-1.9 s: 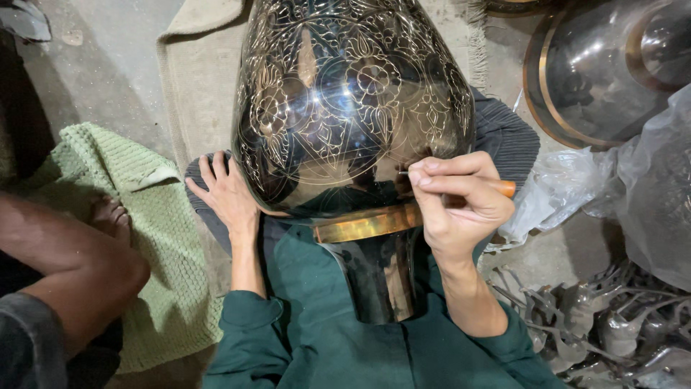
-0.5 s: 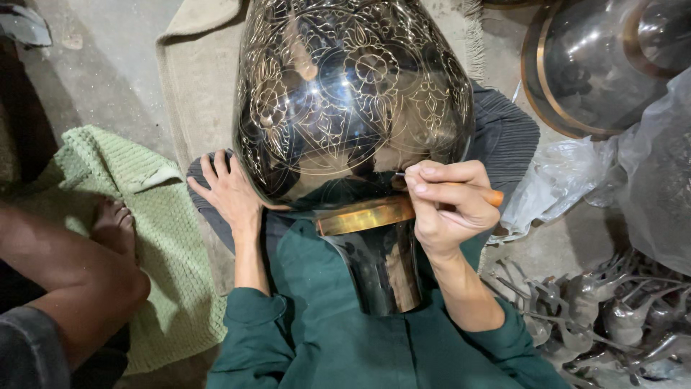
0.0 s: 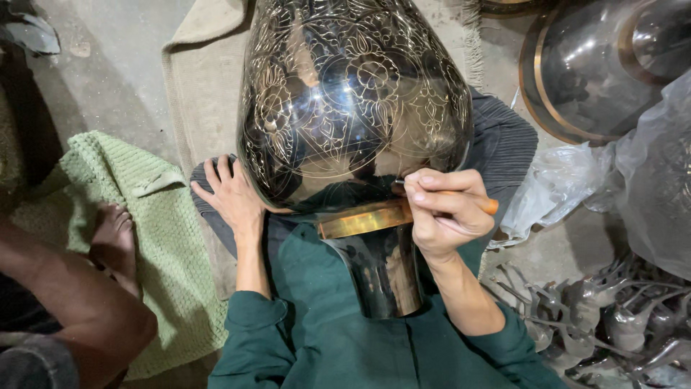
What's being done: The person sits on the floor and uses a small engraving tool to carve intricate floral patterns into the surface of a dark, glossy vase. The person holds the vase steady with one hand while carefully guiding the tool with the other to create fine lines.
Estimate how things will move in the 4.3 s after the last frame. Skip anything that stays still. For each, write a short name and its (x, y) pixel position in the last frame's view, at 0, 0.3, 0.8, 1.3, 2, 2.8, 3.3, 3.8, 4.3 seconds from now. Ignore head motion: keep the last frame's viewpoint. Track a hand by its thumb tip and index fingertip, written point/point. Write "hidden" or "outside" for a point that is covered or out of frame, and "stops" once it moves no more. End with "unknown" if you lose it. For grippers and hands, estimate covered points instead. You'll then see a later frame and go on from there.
orange-handled engraving tool: (451, 196) (450, 202) (445, 208) (452, 195) (447, 151) (445, 151) (446, 155) stops
right hand: (408, 180)/(417, 195) (407, 186)/(414, 199) (400, 194)/(409, 208) (409, 184)/(418, 191) (403, 154)/(416, 137) (398, 154)/(406, 148) (395, 153)/(404, 155) (393, 159)/(399, 162) (394, 162)/(400, 165)

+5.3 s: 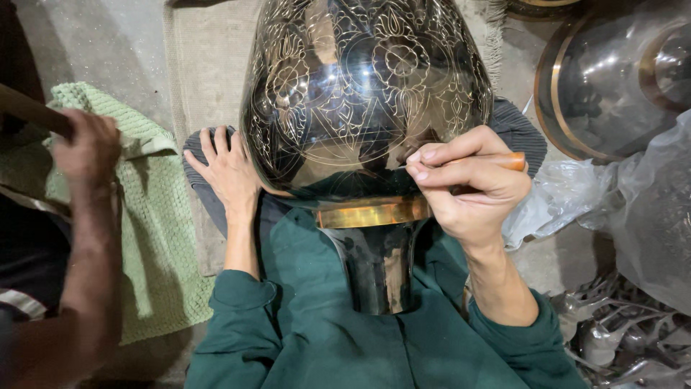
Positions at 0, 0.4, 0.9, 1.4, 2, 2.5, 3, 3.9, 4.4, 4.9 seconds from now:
orange-handled engraving tool: (469, 164) (469, 170) (467, 180) (472, 166) (485, 146) (481, 158) (476, 171) (464, 192) (461, 190) (454, 161)
right hand: (411, 161)/(421, 169) (411, 170)/(422, 179) (416, 176)/(422, 187) (420, 156)/(431, 165) (430, 134)/(442, 141) (428, 143)/(440, 153) (425, 154)/(435, 168) (415, 172)/(424, 189) (414, 168)/(423, 182) (401, 153)/(410, 154)

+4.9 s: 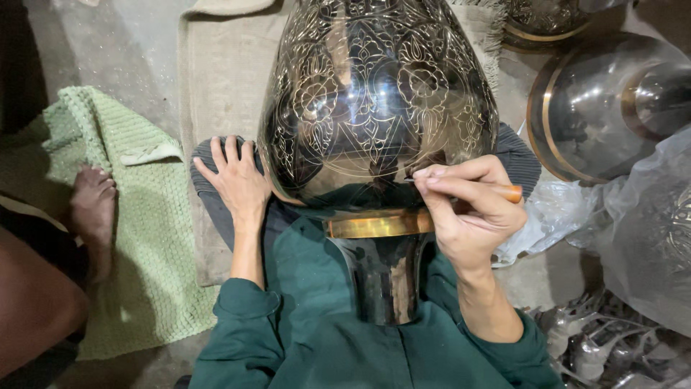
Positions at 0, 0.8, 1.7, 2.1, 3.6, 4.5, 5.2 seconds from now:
orange-handled engraving tool: (471, 187) (472, 191) (473, 193) (476, 188) (426, 140) (421, 136) (514, 172)
left hand: (263, 162)/(248, 144) (263, 160)/(251, 145) (260, 155)/(248, 144) (262, 154)/(249, 143) (263, 160)/(246, 148) (262, 161)/(244, 148) (254, 148)/(248, 139)
right hand: (420, 176)/(430, 178) (421, 180)/(427, 187) (423, 191)/(427, 197) (432, 193)/(430, 198) (407, 179)/(399, 183) (421, 177)/(419, 184) (469, 173)/(489, 160)

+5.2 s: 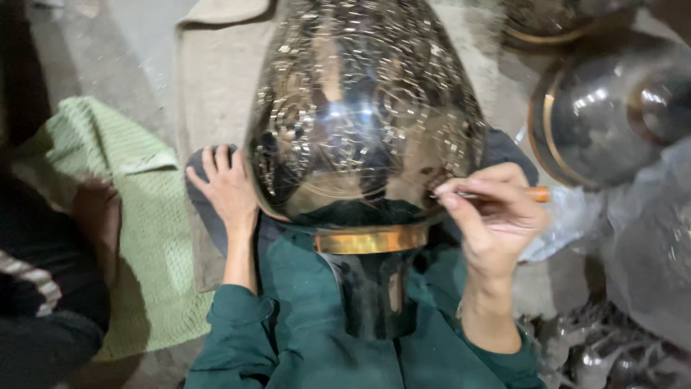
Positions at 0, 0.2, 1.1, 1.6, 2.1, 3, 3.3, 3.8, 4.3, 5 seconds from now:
orange-handled engraving tool: (492, 194) (482, 200) (474, 204) (471, 211) (469, 219) (458, 234) (480, 208) (482, 162) stops
left hand: (244, 160)/(239, 151) (241, 162)/(236, 149) (255, 169)/(235, 147) (278, 181)/(259, 150) (282, 183)/(258, 153) (281, 182)/(259, 153) (263, 177)/(238, 152) (250, 200)/(206, 177) (255, 198)/(210, 177) (255, 195)/(209, 177)
right hand: (448, 194)/(467, 182) (438, 192)/(450, 191) (428, 193)/(439, 203) (427, 195)/(437, 209) (426, 200)/(434, 216) (418, 212)/(424, 228) (437, 200)/(447, 208) (436, 182)/(446, 184) (445, 188)/(453, 191) (445, 187)/(453, 187)

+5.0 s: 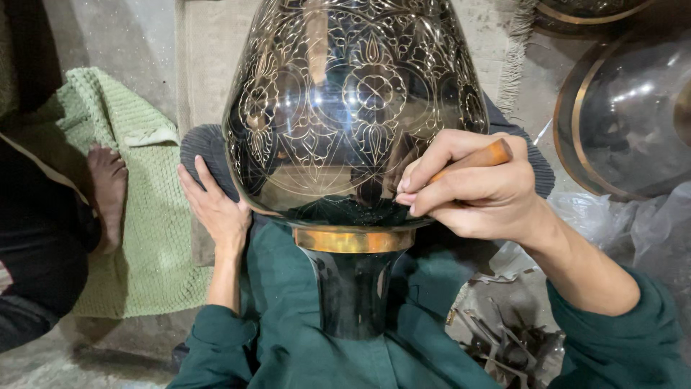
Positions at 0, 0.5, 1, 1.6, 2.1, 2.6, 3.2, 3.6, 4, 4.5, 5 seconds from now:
dark glossy engraved vase: (356, 132) (355, 132) (353, 134) (355, 134) (354, 133) (358, 121) (359, 111) (359, 115) (360, 120) (371, 125) (356, 116)
orange-handled engraving tool: (457, 170) (454, 166) (451, 165) (445, 166) (431, 170) (600, 174) (487, 234) (475, 215) (469, 214) (464, 209) (461, 205)
left hand: (245, 177)/(196, 156) (247, 177)/(196, 156) (246, 177)/(195, 157) (244, 177)/(196, 157) (244, 177)/(195, 157) (242, 179)/(195, 153) (211, 148)/(193, 132) (226, 102)/(254, 92) (248, 91)/(278, 85) (232, 91)/(266, 87) (223, 150)/(194, 92)
right hand: (410, 202)/(415, 204) (413, 201)/(421, 206) (425, 200)/(426, 206) (434, 206)/(436, 209) (440, 205)/(444, 204) (525, 190)/(546, 200) (481, 215)/(484, 207) (486, 183)/(476, 166) (494, 174)/(464, 188) (462, 192)/(448, 189) (467, 189)/(451, 190)

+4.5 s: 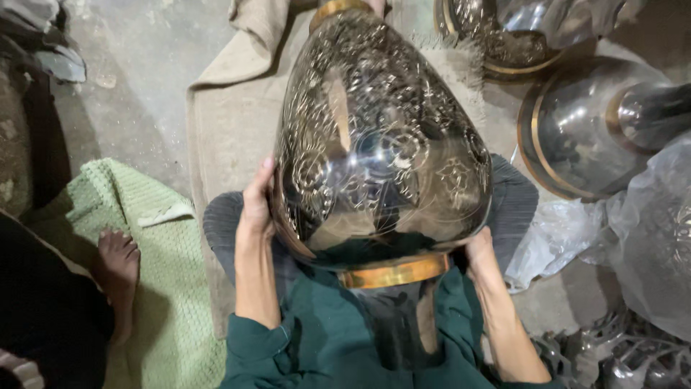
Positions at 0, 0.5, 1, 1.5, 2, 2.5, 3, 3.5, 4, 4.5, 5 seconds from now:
dark glossy engraved vase: (382, 173) (379, 165) (388, 173) (396, 181) (396, 181) (397, 179) (381, 176) (380, 175) (377, 177) stops
orange-handled engraving tool: (475, 229) (469, 228) (509, 231) (509, 235) (515, 236) (526, 221) (469, 210) (468, 217) (466, 219) (468, 221) (463, 223)
left hand: (269, 161)/(290, 155) (297, 202)/(259, 162) (440, 291)/(452, 272) (360, 263)/(355, 248) (498, 231)/(515, 190) (460, 344)/(456, 314) (440, 369)/(437, 358) (442, 366)/(436, 358) (444, 365)/(437, 357) (442, 367)/(436, 358) (439, 368)/(435, 359)
right hand: (466, 218)/(452, 218) (470, 213)/(457, 217) (510, 211)/(514, 197) (509, 212)/(511, 201) (527, 211)/(523, 203) (497, 216)/(517, 195) (422, 209)/(430, 205) (419, 208)/(427, 212) (417, 217)/(423, 226) (416, 219)/(424, 228) (414, 222)/(422, 234)

